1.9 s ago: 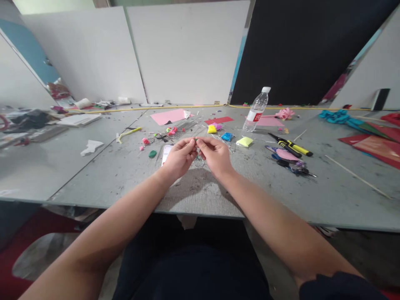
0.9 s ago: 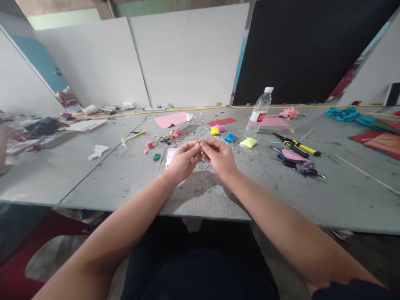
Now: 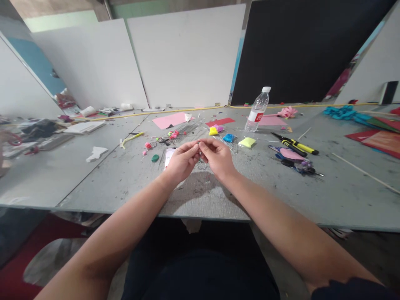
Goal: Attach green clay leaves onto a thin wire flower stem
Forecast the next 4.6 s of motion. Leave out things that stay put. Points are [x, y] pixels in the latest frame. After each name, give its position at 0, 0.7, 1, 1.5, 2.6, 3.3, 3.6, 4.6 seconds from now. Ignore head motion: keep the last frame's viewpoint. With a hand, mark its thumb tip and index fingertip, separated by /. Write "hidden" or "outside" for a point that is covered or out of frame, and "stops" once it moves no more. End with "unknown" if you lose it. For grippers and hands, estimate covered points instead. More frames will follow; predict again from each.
thin wire stem with green leaves: [198, 144] [198, 147] [198, 149] [197, 149] [197, 148] [204, 171] [205, 176] [199, 179]
left hand: [202, 145]/[201, 143] [201, 145]/[199, 146] [199, 149]/[197, 147] [199, 148]/[198, 148] [198, 148]/[199, 147] [198, 169]/[203, 172] [198, 174]/[203, 177] unknown
right hand: [198, 142]/[197, 143] [198, 145]/[197, 144] [199, 148]/[197, 145] [198, 149]/[197, 146] [197, 148]/[197, 145] [207, 135]/[210, 143] [203, 140]/[208, 147] [205, 143]/[208, 148]

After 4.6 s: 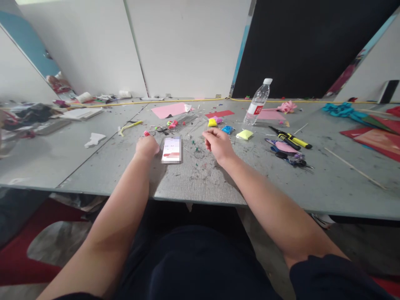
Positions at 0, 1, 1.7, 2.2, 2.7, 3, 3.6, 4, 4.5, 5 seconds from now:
dark green clay lump: hidden [191, 139] [191, 139] [181, 137] [191, 141] [191, 142] [188, 140] [168, 132] [163, 137] [156, 144]
right hand: [202, 132]/[205, 138] [197, 138]/[199, 144] [204, 136]/[207, 141] [199, 139]/[201, 144] [199, 140]/[199, 145] [198, 140]/[199, 144] [204, 137]/[207, 141] [202, 138]/[203, 142] [197, 140]/[202, 145] [193, 139]/[197, 145]

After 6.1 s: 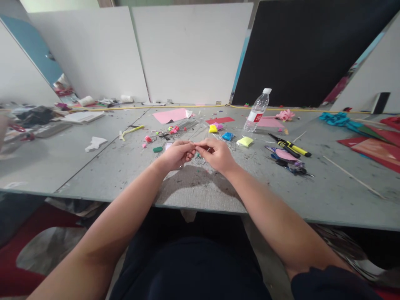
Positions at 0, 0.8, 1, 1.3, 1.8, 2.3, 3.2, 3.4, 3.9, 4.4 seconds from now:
left hand: [198, 147]/[193, 149] [196, 153]/[193, 155] [197, 151]/[193, 154] [195, 147]/[192, 151] [181, 134]/[176, 138] [197, 149]/[191, 152] [196, 152]/[192, 153] stops
right hand: [195, 148]/[191, 147] [193, 151]/[197, 150] [194, 149]/[197, 149] [195, 143]/[196, 145] [193, 145]/[200, 151] [193, 145]/[199, 148] [192, 150]/[192, 150] stops

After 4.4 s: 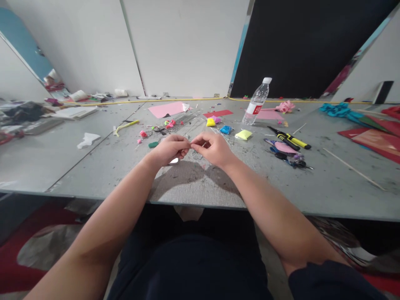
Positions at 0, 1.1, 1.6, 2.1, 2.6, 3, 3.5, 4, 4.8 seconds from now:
thin wire stem with green leaves: hidden hidden hidden hidden hidden [199, 166] [191, 133] [191, 137] [190, 137]
tiny green clay leaf: hidden [190, 146] [192, 148] [195, 138] [199, 133] [199, 133] [197, 132] [192, 136] [191, 136]
left hand: [191, 147]/[187, 150] [191, 150]/[185, 150] [192, 156]/[186, 154] [193, 151]/[190, 152] [190, 168]/[198, 167] [193, 166]/[197, 169] [191, 138]/[188, 135] stops
right hand: [191, 146]/[190, 147] [188, 148]/[190, 147] [191, 153]/[194, 150] [198, 137]/[196, 139] [198, 133]/[199, 136] [197, 132]/[198, 135] [196, 134]/[194, 135] [194, 139]/[189, 138] [193, 138]/[189, 138]

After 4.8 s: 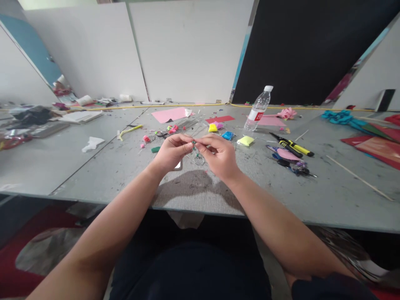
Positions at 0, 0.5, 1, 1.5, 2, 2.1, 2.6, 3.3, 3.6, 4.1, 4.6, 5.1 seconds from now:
dark green clay lump: [155, 149] [155, 149] [155, 149] [155, 149] [155, 149] [155, 149] [155, 149] [155, 149] [155, 149] [164, 142] [173, 136] [193, 149]
thin wire stem with green leaves: [194, 142] [194, 142] [195, 142] [195, 141] [195, 142] [195, 142] [193, 144] [202, 170] [200, 169] [197, 175] stops
left hand: [194, 146]/[190, 142] [194, 146]/[190, 142] [195, 146]/[191, 142] [196, 146]/[193, 141] [194, 145]/[194, 141] [194, 145]/[194, 142] [193, 145]/[196, 145] [197, 168]/[200, 172] [195, 168]/[199, 170] [155, 154]/[158, 148] [173, 141]/[174, 134] [194, 153]/[197, 149]
right hand: [196, 144]/[192, 144] [196, 143]/[192, 144] [198, 143]/[192, 144] [197, 143]/[195, 144] [196, 145]/[196, 143] [195, 145]/[196, 144] [192, 147]/[195, 145] [213, 126]/[210, 137] [209, 130]/[210, 140] [207, 136]/[208, 142] [203, 140]/[204, 146] [199, 145]/[200, 151]

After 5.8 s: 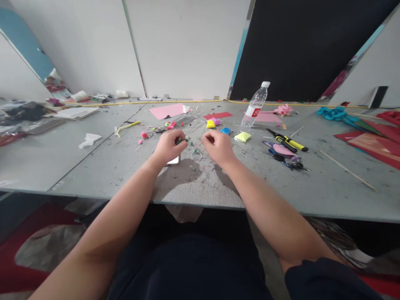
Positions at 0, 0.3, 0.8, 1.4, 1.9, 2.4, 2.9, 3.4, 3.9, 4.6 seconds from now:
dark green clay lump: [182, 140] [166, 136] [191, 142] [189, 144] [180, 138] [166, 144] [153, 151] stops
left hand: [183, 143]/[182, 144] [167, 138]/[168, 135] [193, 145]/[193, 144] [193, 145]/[192, 146] [182, 139]/[182, 140] [158, 149]/[156, 143] [192, 146]/[190, 149] [191, 144]/[185, 151] [193, 145]/[180, 152] [192, 152]/[179, 153]
right hand: [203, 138]/[203, 143] [203, 138]/[203, 142] [196, 142]/[194, 145] [196, 143]/[194, 146] [205, 136]/[207, 143] [196, 146]/[197, 148] [196, 140]/[194, 140] [192, 144]/[193, 145] [192, 145]/[189, 149] [189, 150]/[190, 150]

